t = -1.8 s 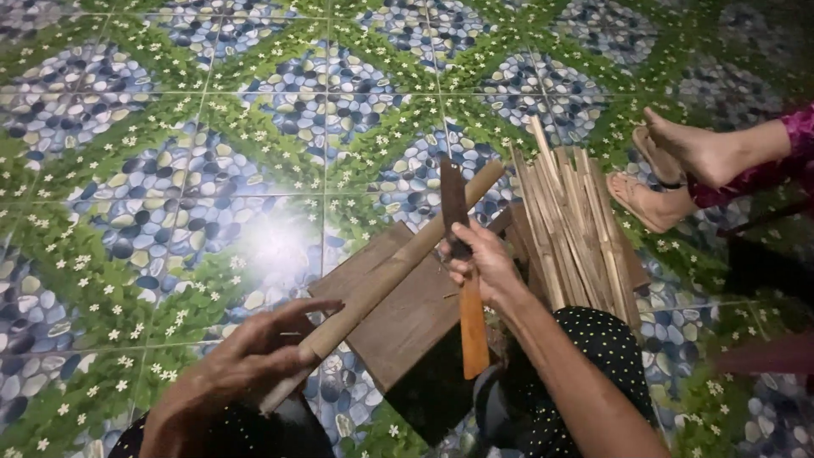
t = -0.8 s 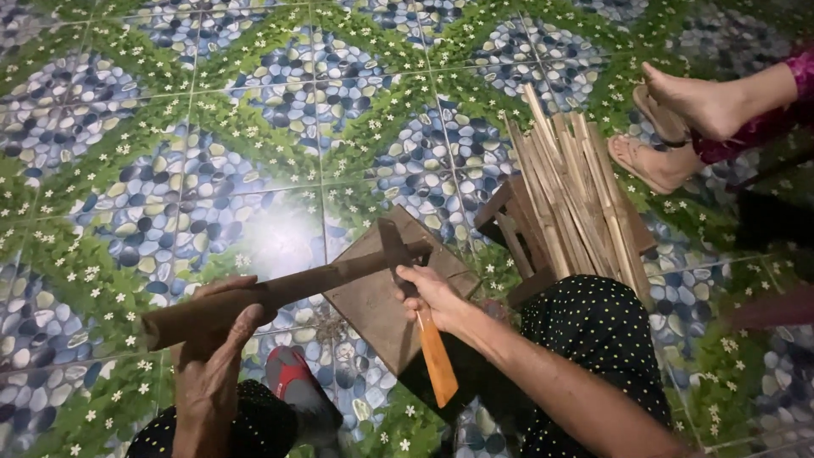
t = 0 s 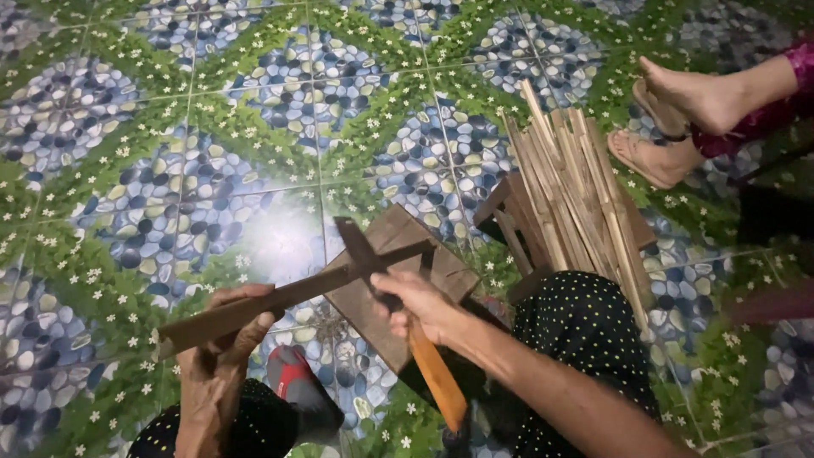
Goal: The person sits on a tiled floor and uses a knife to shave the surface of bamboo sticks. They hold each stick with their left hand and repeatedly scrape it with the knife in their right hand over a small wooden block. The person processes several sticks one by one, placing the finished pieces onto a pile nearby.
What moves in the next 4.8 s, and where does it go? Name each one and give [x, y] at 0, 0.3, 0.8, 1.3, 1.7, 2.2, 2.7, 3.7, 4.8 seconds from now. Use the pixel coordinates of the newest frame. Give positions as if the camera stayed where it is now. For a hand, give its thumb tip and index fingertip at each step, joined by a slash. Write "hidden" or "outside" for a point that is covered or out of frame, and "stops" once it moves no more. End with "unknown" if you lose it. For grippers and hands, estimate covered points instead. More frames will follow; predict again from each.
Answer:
split bamboo stick: [303, 290] [306, 290] [294, 290] [290, 292] [291, 289] [297, 290] [295, 291] [283, 289] [271, 289]
knife with orange handle: [401, 318] [403, 317] [400, 325] [394, 335] [401, 312] [362, 318] [373, 310] [440, 293] [445, 291]
left hand: [269, 314]/[265, 296] [276, 314]/[271, 294] [259, 301]/[256, 285] [256, 293]/[247, 285] [257, 295]/[247, 284] [281, 297]/[243, 287] [280, 297]/[246, 288] [263, 291]/[233, 289] [244, 290]/[219, 291]
right hand: [372, 283]/[370, 296] [377, 275]/[385, 282] [368, 284]/[369, 296] [362, 296]/[359, 308] [374, 282]/[369, 284] [375, 316]/[362, 311] [378, 317]/[371, 307] [429, 272]/[425, 286] [439, 271]/[439, 286]

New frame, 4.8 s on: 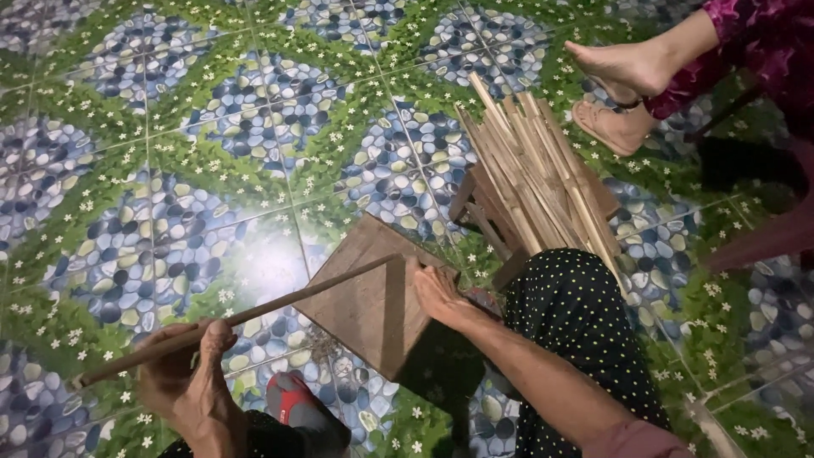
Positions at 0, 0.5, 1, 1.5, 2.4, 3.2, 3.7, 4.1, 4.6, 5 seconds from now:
split bamboo stick: [247, 316] [258, 323] [260, 321] [267, 319] [275, 315] [265, 318] [263, 325] [294, 294] [368, 294] [262, 339]
knife with orange handle: [430, 288] [424, 292] [402, 303] [400, 312] [387, 317] [380, 312] [376, 287] [367, 299] [397, 284] [404, 289]
left hand: [218, 321]/[193, 327] [231, 330]/[219, 332] [237, 328]/[226, 331] [249, 324]/[233, 327] [255, 333]/[241, 326] [238, 321]/[230, 331] [238, 319]/[233, 322] [269, 306]/[268, 288] [354, 360]/[362, 299] [294, 324]/[283, 321]
right hand: [420, 269]/[423, 283] [404, 262]/[407, 275] [369, 279]/[372, 290] [368, 281]/[376, 295] [354, 292]/[355, 310] [348, 289]/[349, 295] [344, 304]/[352, 263] [337, 312]/[354, 306] [372, 249]/[371, 250] [393, 248]/[385, 256]

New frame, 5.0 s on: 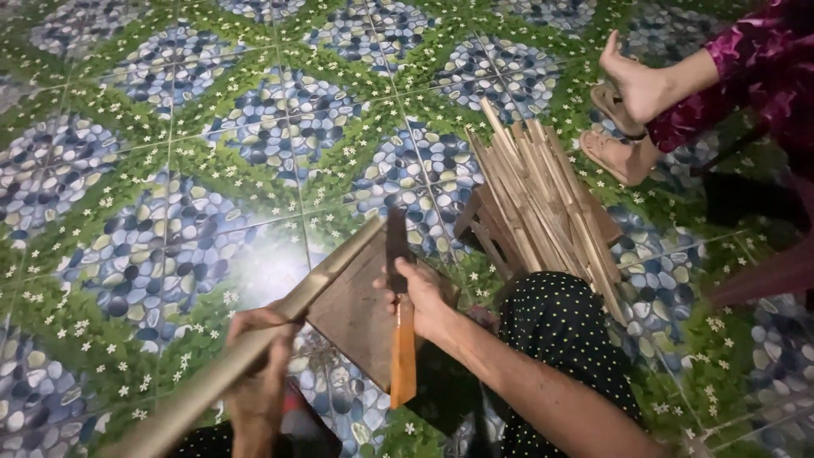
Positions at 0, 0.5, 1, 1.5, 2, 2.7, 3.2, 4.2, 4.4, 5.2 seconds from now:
split bamboo stick: [261, 341] [248, 349] [240, 353] [236, 355] [241, 353] [265, 361] [269, 365] [271, 367] stops
knife with orange handle: [402, 303] [415, 316] [407, 332] [390, 340] [384, 345] [403, 335] [400, 334] [400, 341] [432, 320] [393, 352]
left hand: [293, 328]/[282, 325] [254, 350]/[246, 334] [245, 348]/[253, 367] [257, 339]/[248, 332] [266, 335]/[265, 331] [251, 362]/[294, 341] [278, 355]/[302, 340] [288, 354]/[305, 347] [267, 398]/[313, 362] [300, 349]/[312, 354]
right hand: [394, 262]/[386, 269] [395, 288]/[401, 296] [386, 303]/[389, 311] [367, 312]/[368, 318] [359, 319]/[358, 324] [375, 305]/[377, 307] [372, 312]/[371, 321] [372, 315]/[369, 322] [409, 293]/[411, 296] [363, 323]/[364, 332]

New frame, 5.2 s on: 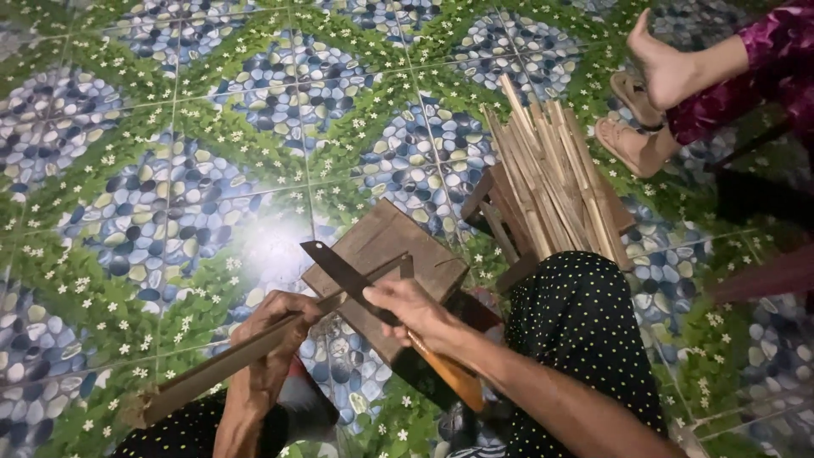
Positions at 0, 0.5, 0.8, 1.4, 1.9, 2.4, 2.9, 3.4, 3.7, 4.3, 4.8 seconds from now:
split bamboo stick: [277, 335] [258, 340] [296, 351] [249, 309] [246, 308] [247, 303] [247, 299] [241, 300] [241, 302] [242, 300] [247, 298]
knife with orange handle: [397, 323] [505, 239] [499, 236] [426, 303] [417, 303] [401, 313] [405, 310] [399, 307] [370, 326] [395, 308] [419, 298]
left hand: [307, 312]/[318, 319] [310, 312]/[323, 322] [271, 346]/[327, 326] [281, 315]/[262, 293] [282, 308]/[255, 291] [281, 302]/[247, 289] [270, 295]/[249, 292] [261, 290]/[246, 295] [260, 289]/[247, 296] [250, 287]/[239, 306] [238, 300]/[239, 304]
right hand: [368, 293]/[369, 303] [379, 291]/[380, 300] [382, 297]/[386, 304] [409, 274]/[411, 286] [401, 275]/[404, 276] [382, 284]/[387, 281] [383, 285]/[383, 289] [382, 281]/[379, 287] [352, 300]/[349, 304] [379, 279]/[378, 287] [399, 270]/[399, 276]

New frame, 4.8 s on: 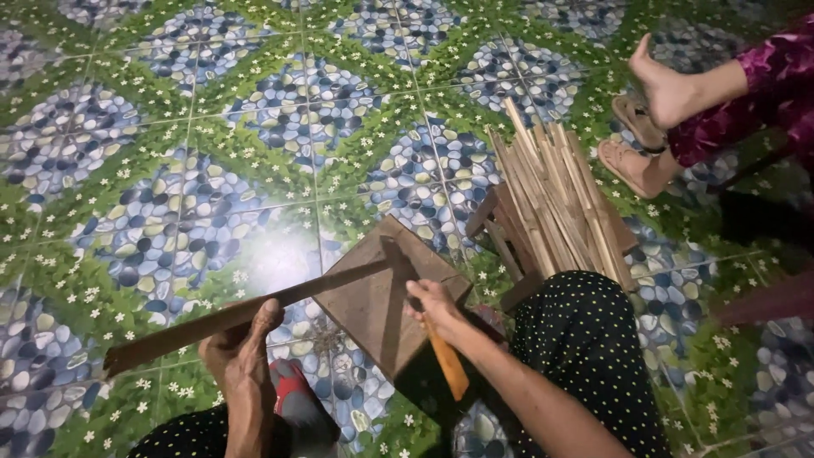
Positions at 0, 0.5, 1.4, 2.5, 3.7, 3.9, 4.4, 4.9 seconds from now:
knife with orange handle: [425, 313] [389, 316] [431, 317] [436, 315] [392, 342] [413, 328] [396, 337] [401, 323]
left hand: [249, 310]/[249, 314] [273, 298]/[265, 304] [266, 301]/[257, 289] [268, 303]/[258, 291] [264, 302]/[255, 292] [277, 303]/[271, 293] [279, 301]/[275, 290] [273, 296]/[269, 287]
right hand: [406, 284]/[405, 291] [372, 288]/[375, 295] [418, 287]/[420, 288] [422, 285]/[421, 292] [368, 313]/[362, 315] [389, 292]/[391, 298] [375, 306]/[370, 308] [379, 293]/[377, 298]

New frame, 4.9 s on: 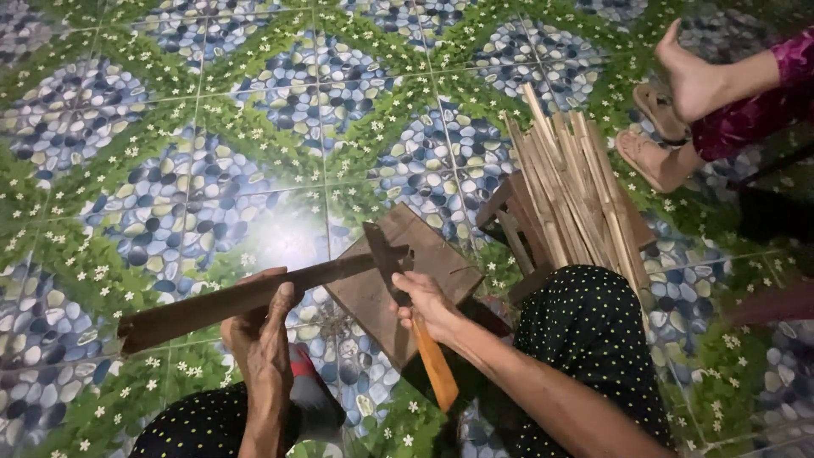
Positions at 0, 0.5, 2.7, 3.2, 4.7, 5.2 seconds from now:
split bamboo stick: [267, 290] [265, 288] [263, 261] [260, 253] hidden hidden
knife with orange handle: [411, 313] [420, 309] [485, 208] [470, 220] hidden hidden
left hand: [284, 284]/[279, 274] [276, 284]/[271, 274] [210, 280]/[201, 275] [264, 257]/[250, 227] [210, 331]/[213, 330] [266, 390]/[269, 390]
right hand: [389, 282]/[386, 287] [404, 279]/[402, 281] [459, 193]/[458, 201] [447, 195]/[447, 201] [441, 197]/[438, 206] [406, 210]/[402, 219]

